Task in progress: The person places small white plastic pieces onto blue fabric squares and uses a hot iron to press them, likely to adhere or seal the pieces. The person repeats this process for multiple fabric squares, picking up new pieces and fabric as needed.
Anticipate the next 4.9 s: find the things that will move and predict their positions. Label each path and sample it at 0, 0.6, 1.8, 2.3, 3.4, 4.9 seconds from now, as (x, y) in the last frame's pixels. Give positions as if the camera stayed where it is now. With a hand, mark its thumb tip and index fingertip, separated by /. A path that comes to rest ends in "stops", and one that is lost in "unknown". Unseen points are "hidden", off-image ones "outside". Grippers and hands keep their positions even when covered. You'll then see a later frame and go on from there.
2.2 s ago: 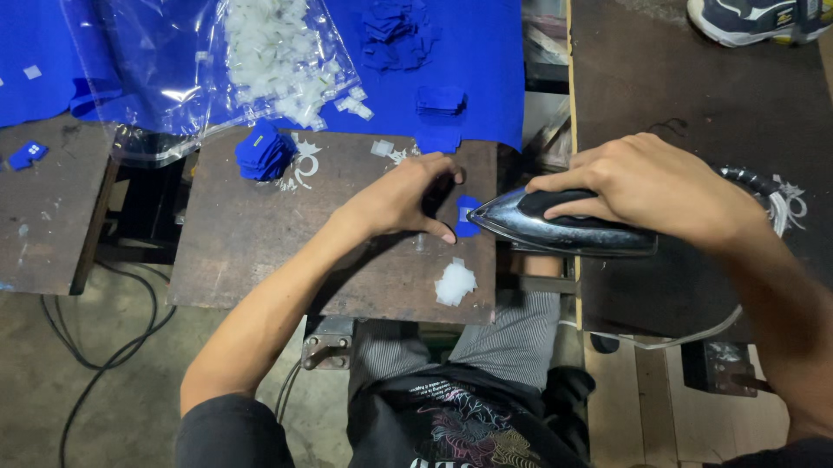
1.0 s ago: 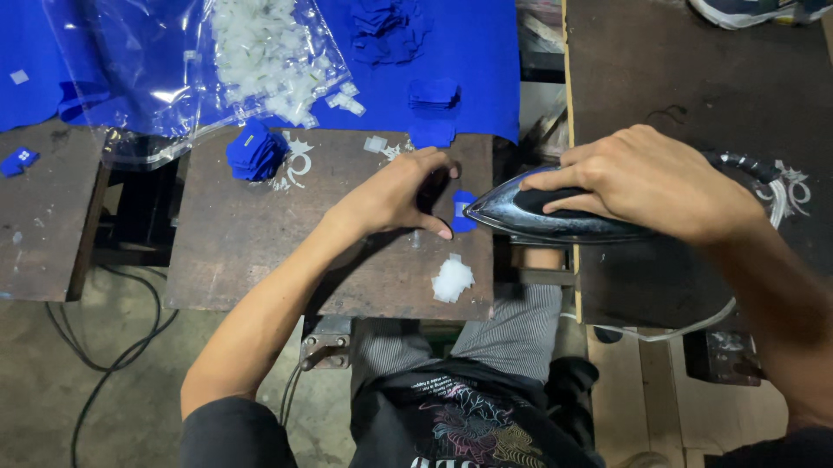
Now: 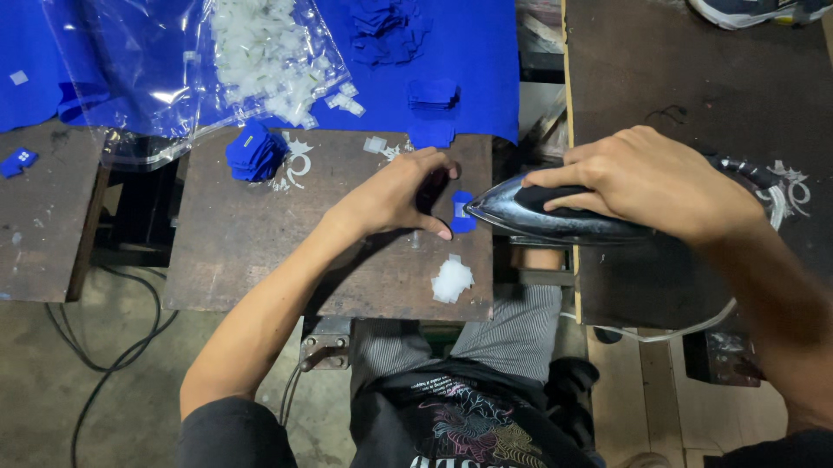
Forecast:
black electric iron: (562, 212) (562, 213) (560, 211) (564, 213) (563, 212) (678, 86)
right hand: (550, 206)/(522, 183) (545, 207)/(524, 180) (548, 206)/(519, 183) (556, 207)/(524, 182) (555, 206)/(521, 183) (721, 80)/(755, 59)

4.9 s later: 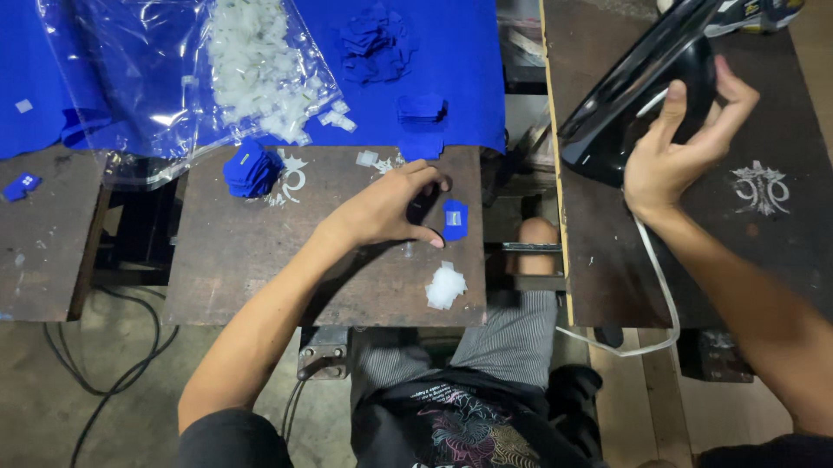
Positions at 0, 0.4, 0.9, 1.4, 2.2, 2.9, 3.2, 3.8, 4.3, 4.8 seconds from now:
black electric iron: (644, 94) (647, 106) (652, 116) stops
left hand: (442, 250)/(443, 193) (442, 251)/(443, 194) (442, 252)/(444, 193) (451, 243)/(452, 192) (449, 240)/(447, 201) (447, 244)/(449, 201) (448, 238)/(459, 182) (452, 235)/(459, 180) (453, 232)/(465, 181) (459, 240)/(472, 185)
right hand: (684, 87)/(715, 66) (679, 121)/(708, 103) (683, 137)/(711, 117) (587, 160)/(598, 156) (470, 230)/(465, 203) (468, 212)/(464, 206) (468, 209)/(466, 196) (471, 203)/(467, 195) (463, 223)/(461, 216) (463, 227)/(461, 218)

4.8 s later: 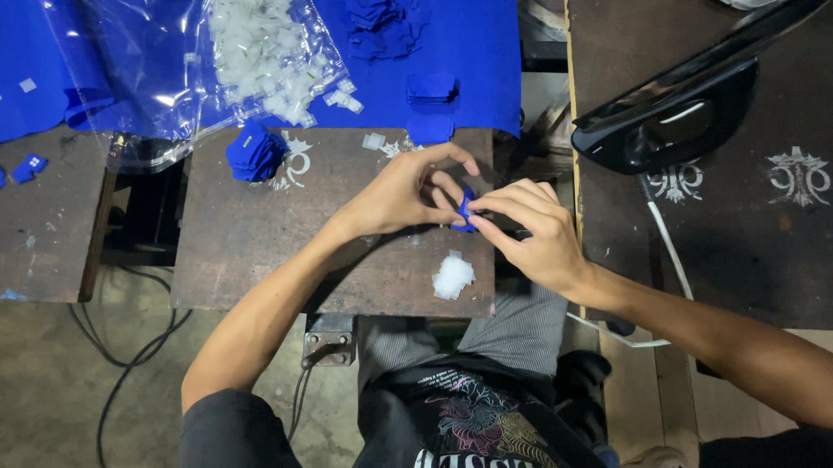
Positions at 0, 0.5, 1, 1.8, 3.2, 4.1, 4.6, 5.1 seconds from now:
small blue fabric square: (465, 211) (462, 206) (459, 202) (461, 203) (243, 141) stops
small translucent plastic piece: (467, 211) (485, 191) (455, 257) stops
left hand: (469, 230)/(484, 171) (451, 224)/(469, 171) (446, 209)/(462, 171) (456, 212)/(466, 172) (246, 117)/(224, 99) (279, 96)/(293, 98) (315, 85)/(293, 82) (317, 78)/(300, 72)
right hand: (474, 216)/(471, 207) (495, 191)/(492, 189) (475, 279)/(465, 277) (480, 287)/(466, 281) (482, 249)/(474, 252) (489, 240)/(475, 244) stops

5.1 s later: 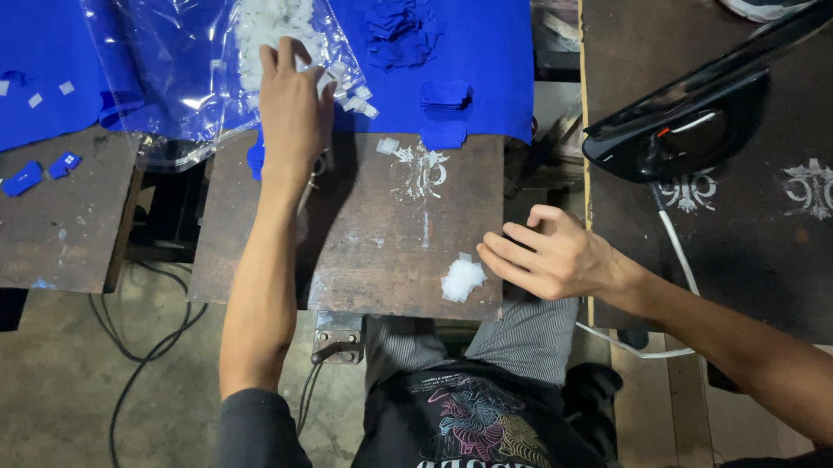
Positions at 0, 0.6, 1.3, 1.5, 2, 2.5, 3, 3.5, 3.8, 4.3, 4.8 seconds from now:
small blue fabric square: hidden (442, 136) (434, 132) (432, 131) (433, 134) (440, 170) (471, 210) stops
small translucent plastic piece: hidden (403, 156) (403, 165) (402, 161) (398, 160) (399, 163) (429, 184) (451, 199) (456, 204) (467, 207) (478, 198)
left hand: (335, 84)/(319, 78) (400, 163)/(408, 149) (405, 180)/(414, 153) (401, 177)/(411, 152) (394, 175)/(401, 145) (393, 175)/(401, 150) (430, 189)/(442, 178) (452, 202)/(464, 188) (455, 202)/(470, 186) (465, 211)/(485, 179) (471, 204)/(488, 167)
right hand: (494, 247)/(486, 247) (486, 197)/(481, 189) (446, 146)/(439, 139) (444, 145)/(443, 140) (446, 143)/(449, 145) (449, 168)/(448, 167) (491, 219)/(481, 215) (492, 213)/(481, 212) (493, 207)/(480, 205) (476, 209)/(469, 193) (485, 208)/(486, 184)

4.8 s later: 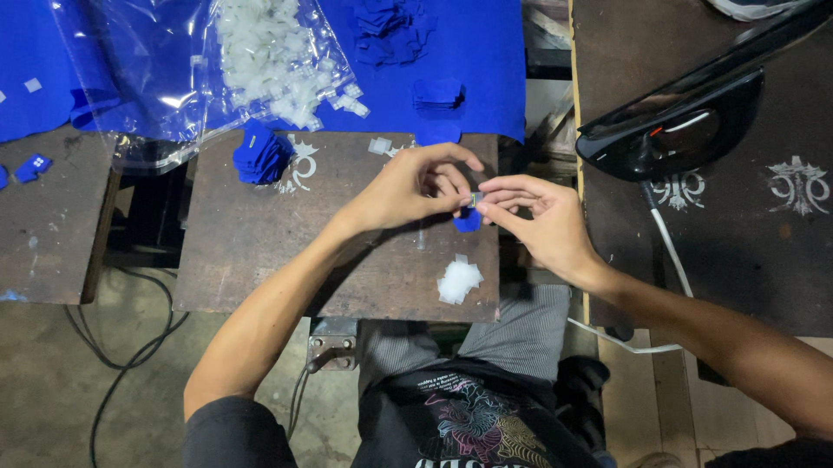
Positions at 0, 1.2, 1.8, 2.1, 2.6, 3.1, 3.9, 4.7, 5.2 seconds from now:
left hand: (467, 206)/(484, 168) (464, 211)/(478, 201) (461, 205)/(475, 190) (462, 202)/(474, 187) (461, 231)/(462, 194) stops
right hand: (480, 209)/(481, 185) (478, 207)/(476, 183) (474, 209)/(481, 204) (478, 205)/(481, 199) (471, 216)/(471, 196) stops

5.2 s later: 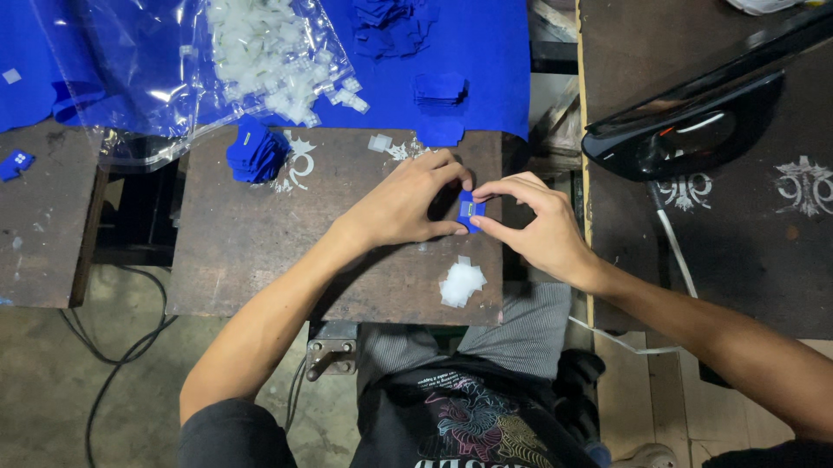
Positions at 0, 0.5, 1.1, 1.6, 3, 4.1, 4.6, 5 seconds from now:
black electric iron: (700, 109) (700, 109) (700, 109) (701, 112) (564, 221) stops
left hand: (465, 234)/(466, 189) (466, 237)/(467, 188) (466, 241)/(464, 189) (455, 252)/(458, 182) (457, 252)/(436, 167) stops
right hand: (475, 217)/(473, 196) (476, 218)/(475, 195) (628, 203)/(635, 212) (726, 118)/(731, 115) (565, 213)/(542, 181) (557, 216)/(536, 184) (563, 216)/(542, 183) (565, 211)/(541, 181)

